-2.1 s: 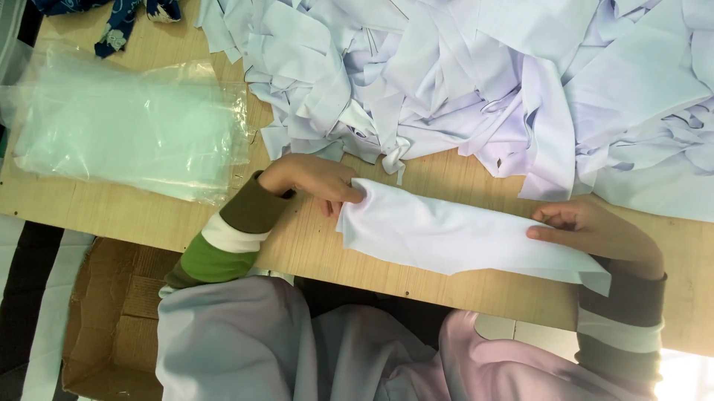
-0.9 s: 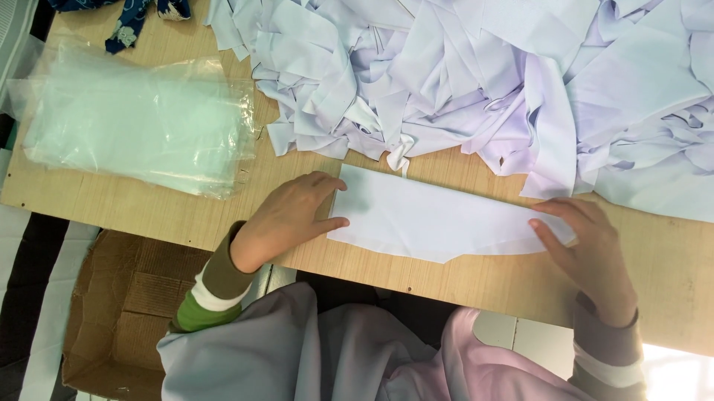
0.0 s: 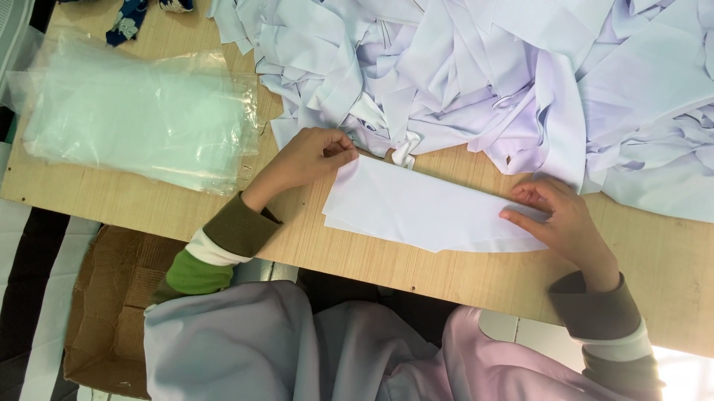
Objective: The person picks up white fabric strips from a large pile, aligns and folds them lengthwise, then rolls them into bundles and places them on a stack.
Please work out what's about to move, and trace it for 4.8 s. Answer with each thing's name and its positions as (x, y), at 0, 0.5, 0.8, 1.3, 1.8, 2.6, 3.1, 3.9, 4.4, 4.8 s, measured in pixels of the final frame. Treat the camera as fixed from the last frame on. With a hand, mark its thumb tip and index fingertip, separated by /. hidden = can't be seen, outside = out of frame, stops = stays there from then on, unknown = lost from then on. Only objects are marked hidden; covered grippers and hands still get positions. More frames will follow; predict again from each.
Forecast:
wide curved white fabric piece: (446, 212) (446, 213) (447, 215) (446, 213) (442, 224) (419, 223) stops
narrow white fabric strip: hidden hidden hidden hidden hidden (373, 124) (433, 46) (547, 103) (522, 145) (485, 152)
left hand: (356, 154)/(352, 161) (357, 168)/(360, 158) (364, 188)/(372, 163) (382, 254)/(400, 199) (383, 246)/(399, 208) (376, 135)/(372, 114) (308, 66)/(322, 42) (385, 134)/(391, 116) (395, 144)/(409, 117) (377, 157)/(374, 148)
right hand: (505, 216)/(515, 201) (522, 199)/(519, 198) (526, 207)/(529, 194) (470, 255)/(467, 213) (473, 268)/(471, 223) (392, 130)/(383, 126) (548, 49)/(558, 49) (642, 74)/(637, 84) (588, 104)/(570, 112) (557, 105)/(560, 99)

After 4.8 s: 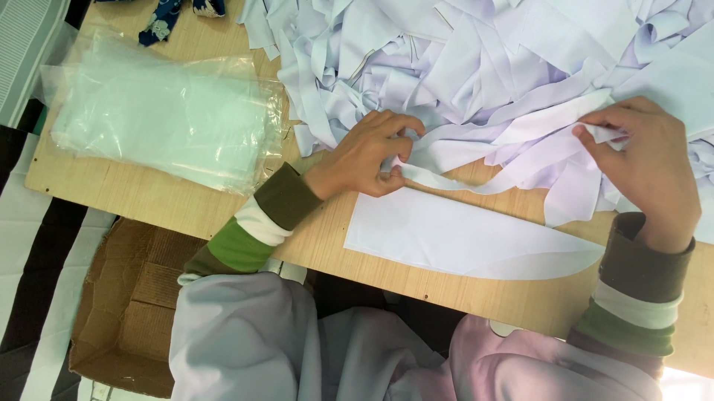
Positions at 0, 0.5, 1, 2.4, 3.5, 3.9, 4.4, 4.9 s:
narrow white fabric strip: (511, 175) (471, 130) (514, 191) (474, 230) (495, 227) stops
tapered white fabric piece: hidden hidden hidden hidden (405, 120) (431, 146) (434, 190) (491, 131)
left hand: (397, 172)/(395, 163) (366, 153)/(366, 151) (386, 180)/(386, 175) (367, 204)/(365, 202) (381, 116)/(381, 111) (424, 191)/(423, 168) (403, 181)/(426, 151) (369, 105)/(361, 70)
right hand: (577, 130)/(580, 124) (551, 115)/(548, 99) (606, 212)/(608, 205) (562, 254)/(611, 265) (388, 163)/(389, 124) (428, 141)/(423, 152) (448, 214)/(432, 212) (554, 152)/(569, 160)

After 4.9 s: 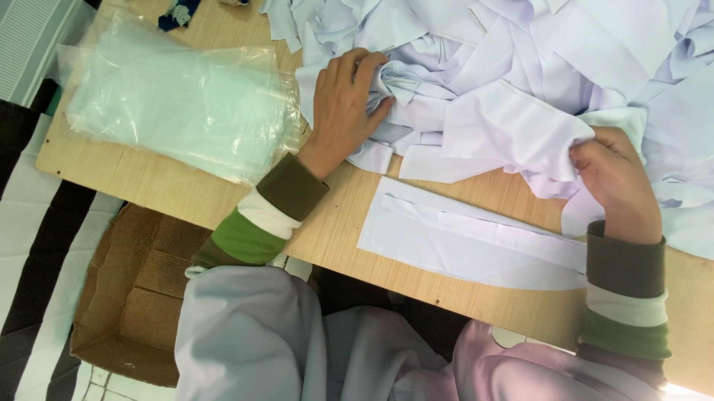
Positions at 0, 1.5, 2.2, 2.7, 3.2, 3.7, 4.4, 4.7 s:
tapered white fabric piece: (511, 131) (465, 239) stops
left hand: (387, 98)/(383, 61) (390, 215)/(396, 191) (378, 205)/(380, 187) (381, 192)/(387, 176) (383, 177)/(388, 183) (372, 199)/(376, 211) (389, 206)/(385, 192) (387, 247)/(394, 230)
right hand: (574, 156)/(590, 165) (536, 268)/(523, 250) (545, 269)/(541, 254) (549, 273)/(547, 256) (553, 273)/(548, 255) (548, 268)/(548, 264) stops

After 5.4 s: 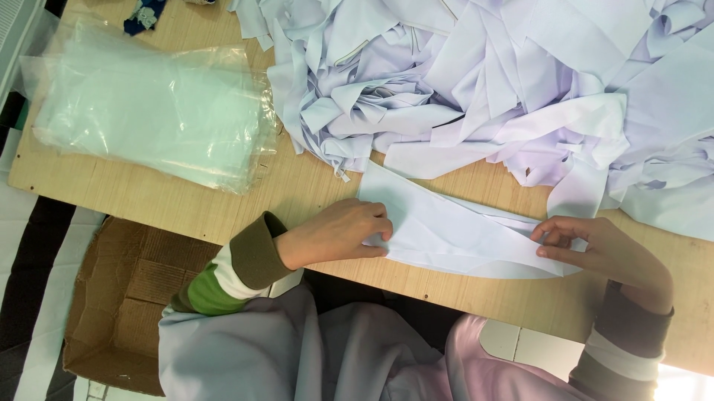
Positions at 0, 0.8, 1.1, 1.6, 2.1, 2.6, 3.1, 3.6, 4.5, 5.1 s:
tapered white fabric piece: (455, 229) (462, 235) (461, 235) (462, 236) (467, 233) (506, 234) stops
bright white fabric strip: (569, 114) (569, 114) (569, 114) (569, 114) (569, 114) (569, 114) (575, 108) (669, 152) (601, 188) (486, 183)
pointed white fabric strip: (435, 158) (435, 158) (435, 158) (435, 158) (435, 158) (435, 158) (460, 139) (456, 110) (444, 110) (444, 110)
left hand: (385, 252)/(377, 242) (392, 241)/(388, 221) (386, 227)/(394, 188) (390, 231)/(404, 190) (389, 227)/(403, 185) (404, 191)/(402, 155) (426, 141)/(428, 129) (394, 87)/(400, 81) (436, 147)/(447, 132) (448, 172)/(447, 154)
right hand: (540, 252)/(534, 248) (540, 259)/(540, 252) (541, 261)/(546, 255) (542, 254)/(543, 239) (534, 255)/(536, 243) (524, 212)/(529, 188) (550, 125)/(543, 120) (680, 137)/(669, 150) (612, 168)/(624, 163) (517, 191)/(520, 171)

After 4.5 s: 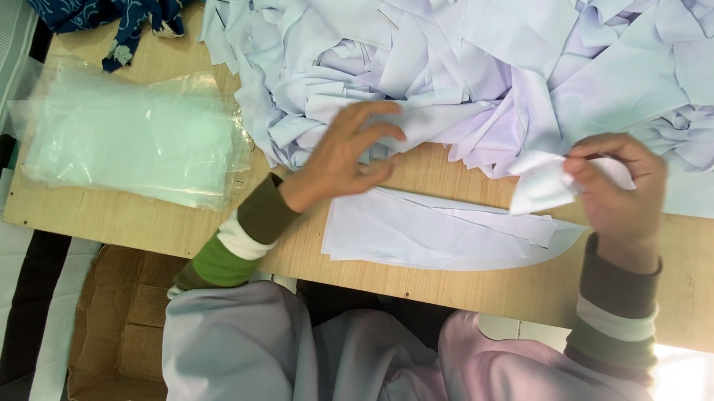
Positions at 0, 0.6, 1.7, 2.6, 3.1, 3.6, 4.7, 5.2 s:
bright white fabric strip: (552, 180) (443, 185) (474, 188) (467, 200) (451, 229) (452, 229) (447, 227) (445, 226)
left hand: (394, 156)/(401, 141) (411, 178)/(408, 161) (409, 187)/(427, 166) (380, 175)/(364, 175) (361, 206)/(360, 209) (351, 206)/(336, 209) (354, 212)/(341, 203) (364, 171)/(358, 162)
right hand: (564, 161)/(575, 155) (479, 190)/(479, 171) (512, 200)/(505, 181) (559, 221)/(564, 205) (532, 246)/(543, 238) (534, 248)/(551, 236) (522, 229)/(528, 233) (503, 216)/(507, 205)

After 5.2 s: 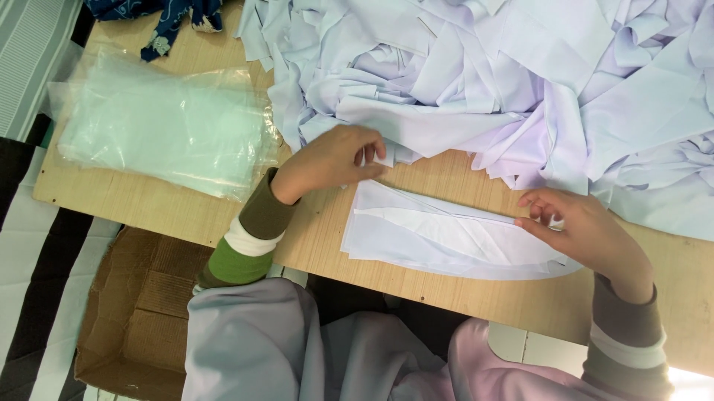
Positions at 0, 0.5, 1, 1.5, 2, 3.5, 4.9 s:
small white fabric piece: hidden hidden hidden hidden hidden (391, 99) (412, 190)
left hand: (385, 172)/(379, 162) (354, 134)/(348, 124) (332, 141)/(337, 136) (379, 163)/(377, 133) (373, 128)/(335, 66) (359, 108)/(356, 108) (401, 196)/(379, 187)
right hand: (519, 225)/(523, 214) (381, 140)/(371, 105) (440, 147)/(436, 139) (409, 137)/(403, 126) (523, 107)/(502, 79) (431, 88)/(430, 84) (422, 183)/(416, 185)

